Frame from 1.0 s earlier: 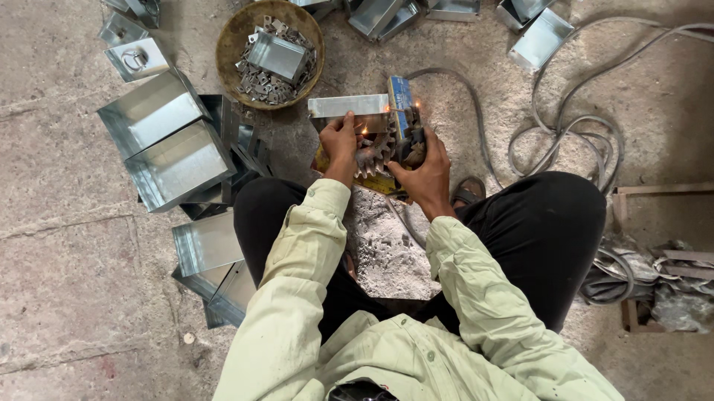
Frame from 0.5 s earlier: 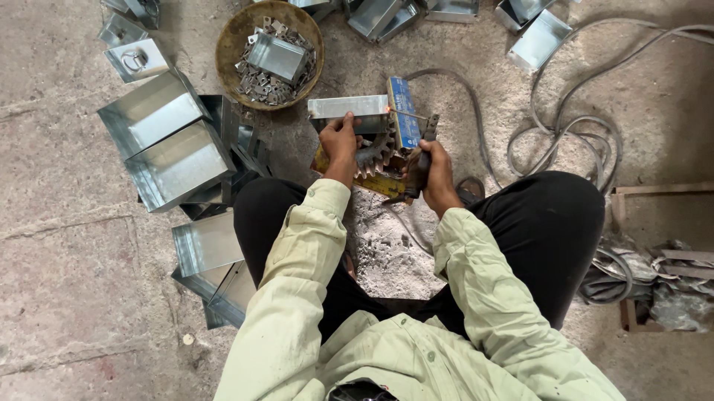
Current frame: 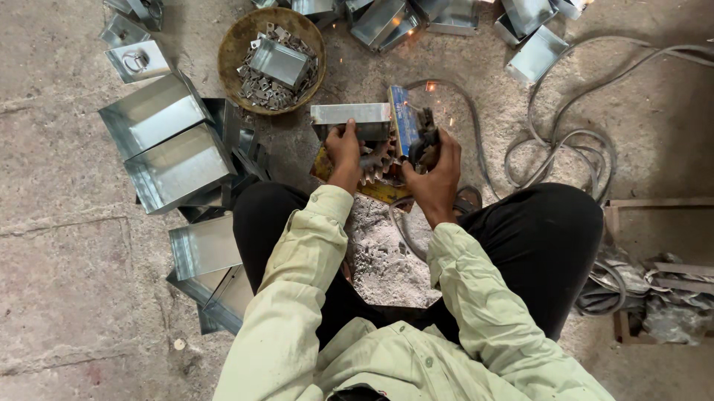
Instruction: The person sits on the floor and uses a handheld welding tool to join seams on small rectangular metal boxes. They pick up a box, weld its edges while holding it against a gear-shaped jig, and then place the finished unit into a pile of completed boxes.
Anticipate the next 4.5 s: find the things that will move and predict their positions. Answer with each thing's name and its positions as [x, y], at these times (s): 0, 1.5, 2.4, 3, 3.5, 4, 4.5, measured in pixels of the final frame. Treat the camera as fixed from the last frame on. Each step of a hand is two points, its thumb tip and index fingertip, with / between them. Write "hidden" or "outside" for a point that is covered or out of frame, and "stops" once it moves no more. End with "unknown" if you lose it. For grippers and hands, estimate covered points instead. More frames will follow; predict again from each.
handheld welding electrode holder: [425, 143] [429, 139] [437, 138] [431, 141] [429, 143] [432, 145] [440, 145]
rectangular sheet metal box: [350, 119] [349, 117] [331, 83] hidden hidden hidden hidden
rectangular sheet metal box: [205, 246] [205, 246] [205, 246] [205, 246] [219, 251] [208, 196] [377, 125]
left hand: [351, 120]/[355, 127] [346, 115]/[347, 122] [332, 56]/[334, 56] [192, 230]/[179, 209] [232, 269]/[234, 264] [228, 208]/[186, 183] [377, 141]/[377, 111]
right hand: [407, 162]/[439, 127] [406, 160]/[439, 129] [411, 155]/[450, 129] [410, 158]/[443, 133] [409, 160]/[441, 133] [409, 160]/[445, 136] [416, 161]/[454, 136]

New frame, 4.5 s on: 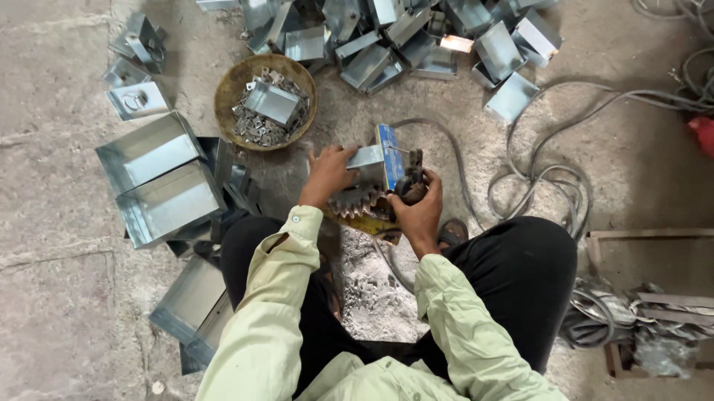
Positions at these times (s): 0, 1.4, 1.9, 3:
rectangular sheet metal box: [355, 163] [345, 173] [345, 173] [345, 132]
left hand: [356, 177]/[355, 150] [307, 130]/[301, 123] [308, 128]/[304, 123] [351, 153]/[334, 143]
right hand: [392, 195]/[425, 171] [380, 195]/[409, 166] [381, 197]/[407, 167] [386, 191]/[420, 167]

